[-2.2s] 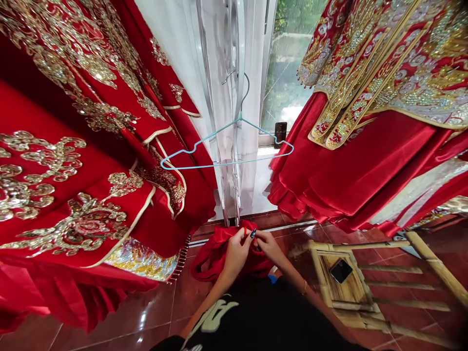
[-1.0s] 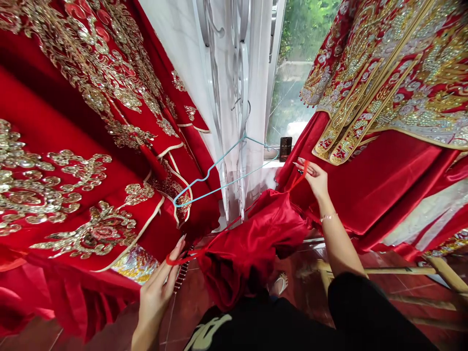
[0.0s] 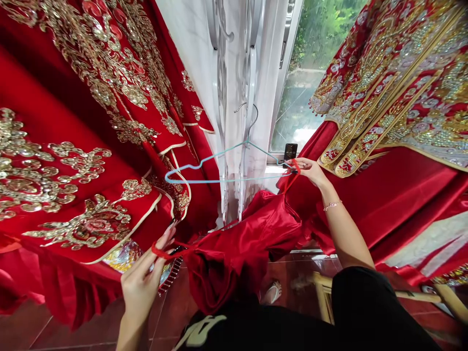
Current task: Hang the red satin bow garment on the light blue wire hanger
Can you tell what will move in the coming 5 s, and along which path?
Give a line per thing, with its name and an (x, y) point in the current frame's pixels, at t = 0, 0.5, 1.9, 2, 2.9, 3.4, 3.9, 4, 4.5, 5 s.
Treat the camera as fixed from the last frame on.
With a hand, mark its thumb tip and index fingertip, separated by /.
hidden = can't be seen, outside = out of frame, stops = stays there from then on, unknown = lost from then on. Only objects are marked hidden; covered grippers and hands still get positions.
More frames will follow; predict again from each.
red satin bow garment: (240, 249) (234, 259) (219, 251) (220, 251) (233, 243) (233, 244) (231, 246) (231, 248) (234, 251) (229, 251)
left hand: (165, 250)/(168, 232) (163, 248)/(173, 232) (183, 169)/(187, 167) (189, 171)/(194, 169) (199, 253)/(204, 250) (178, 239)/(188, 230) (164, 226)/(165, 227) (179, 223)/(179, 214) (191, 248)/(199, 236) (178, 240)/(177, 233)
right hand: (290, 171)/(289, 162) (283, 180)/(275, 173) (284, 170)/(283, 176) (281, 172)/(283, 179) (283, 205)/(282, 204) (290, 222)/(288, 214) (291, 225)/(297, 207) (286, 224)/(294, 206) (284, 231)/(300, 212) (291, 226)/(298, 222)

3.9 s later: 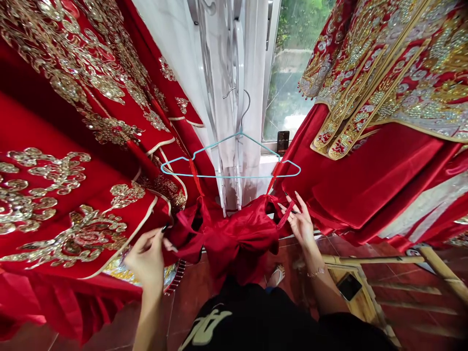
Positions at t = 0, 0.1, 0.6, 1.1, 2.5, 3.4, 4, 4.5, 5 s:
red satin bow garment: (235, 239) (236, 241) (238, 243) (234, 244) (236, 230) (234, 229) (239, 231) (248, 222) (249, 222)
light blue wire hanger: (235, 154) (235, 154) (235, 154) (235, 154) (235, 154) (239, 156) (242, 157) (245, 152) (245, 151)
left hand: (164, 228)/(165, 228) (180, 223)/(178, 214) (195, 246)/(201, 233) (181, 240)/(179, 233) (167, 164)/(152, 151) (185, 149)/(177, 151) (202, 164)/(202, 152) (203, 162)/(209, 161) (204, 161)/(212, 159)
right hand: (292, 211)/(296, 194) (287, 211)/(292, 193) (284, 218)/(298, 198) (291, 213)/(298, 208) (305, 208)/(334, 193) (301, 208)/(321, 193) (307, 203)/(337, 183) (319, 170)/(360, 148) (300, 156)/(321, 122)

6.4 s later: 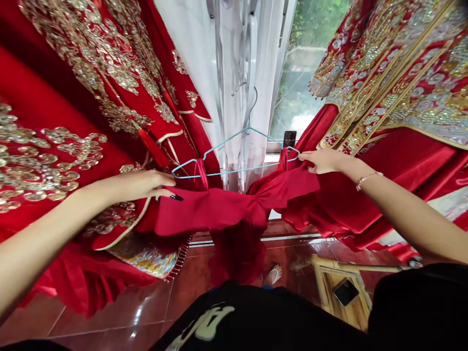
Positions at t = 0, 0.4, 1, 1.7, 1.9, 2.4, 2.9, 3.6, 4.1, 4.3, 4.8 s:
red satin bow garment: (245, 214) (241, 215) (246, 211) (248, 212) (253, 207) (244, 213) (243, 212) stops
left hand: (196, 192)/(193, 188) (183, 177)/(170, 174) (222, 124)/(210, 133) (226, 147)/(228, 141) (222, 141)/(231, 142) (220, 140)/(230, 140) (180, 165)/(182, 151) (202, 233)/(202, 231) (223, 253)/(226, 255) (251, 288)/(250, 285) (209, 161)/(190, 134)
right hand: (308, 169)/(299, 163) (297, 159)/(293, 149) (290, 159)/(288, 156) (307, 163)/(306, 162) (316, 154)/(309, 140) (266, 144)/(256, 126) (314, 157)/(318, 142) (294, 225)/(296, 229) (286, 237)/(288, 242) unknown

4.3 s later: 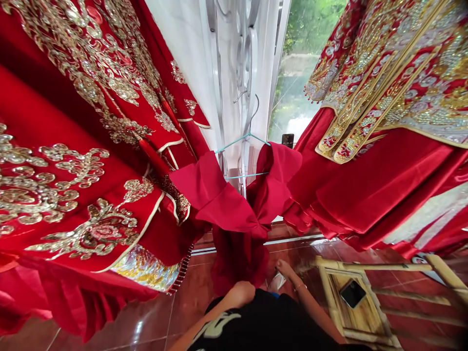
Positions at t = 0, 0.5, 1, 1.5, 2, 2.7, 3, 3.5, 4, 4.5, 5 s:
red satin bow garment: (245, 216) (245, 216) (242, 217) (243, 214) (242, 220) (247, 225) (246, 225) (248, 227) (247, 223) (251, 215) (260, 249)
left hand: (258, 297)/(257, 294) (212, 170)/(191, 144) (200, 167)/(206, 143) (195, 164)/(199, 149) (199, 168)/(201, 155) (207, 180)/(208, 156) (201, 172)/(206, 159) (201, 170)/(199, 164) (196, 166)/(196, 152) (178, 160)/(175, 150) (194, 230)/(206, 230)

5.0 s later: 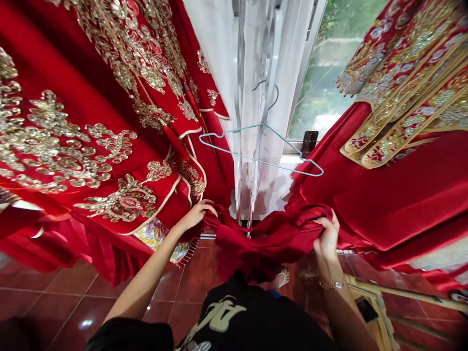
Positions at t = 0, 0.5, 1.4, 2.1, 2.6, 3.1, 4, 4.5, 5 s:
red satin bow garment: (263, 244) (272, 255) (263, 251) (258, 256) (253, 258) (250, 260) (242, 254) (252, 244) (253, 228)
left hand: (203, 215)/(214, 217) (215, 219)/(220, 221) (265, 234)/(258, 225) (269, 234)/(271, 236) (271, 232)/(266, 239) (267, 235)/(254, 240) unknown
right hand: (317, 219)/(322, 215) (325, 241)/(335, 238) (291, 231)/(303, 215) (276, 229)/(287, 222) (270, 240)/(276, 233) (265, 241)/(277, 230) (254, 245)/(256, 248) (325, 215)/(318, 196) (310, 152)/(306, 148)

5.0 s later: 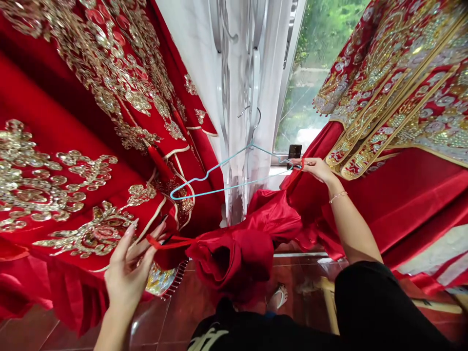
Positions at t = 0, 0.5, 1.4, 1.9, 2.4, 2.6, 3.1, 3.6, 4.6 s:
red satin bow garment: (245, 249) (244, 244) (226, 265) (223, 264) (222, 268) (228, 267) (233, 263) (238, 256) (235, 253)
light blue wire hanger: (245, 164) (247, 173) (242, 165) (256, 174) (255, 173) (254, 173) (250, 169) (245, 168) (245, 168)
left hand: (160, 244)/(132, 227) (174, 197)/(154, 161) (170, 196)/(156, 164) (160, 182)/(136, 141) (172, 177)/(156, 137) (194, 173)/(196, 137) (200, 225)/(207, 221) (187, 261)/(185, 259) (176, 226)/(174, 221)
right hand: (296, 167)/(292, 163) (292, 169)/(291, 166) (280, 200)/(270, 184) (305, 181)/(298, 179) unknown

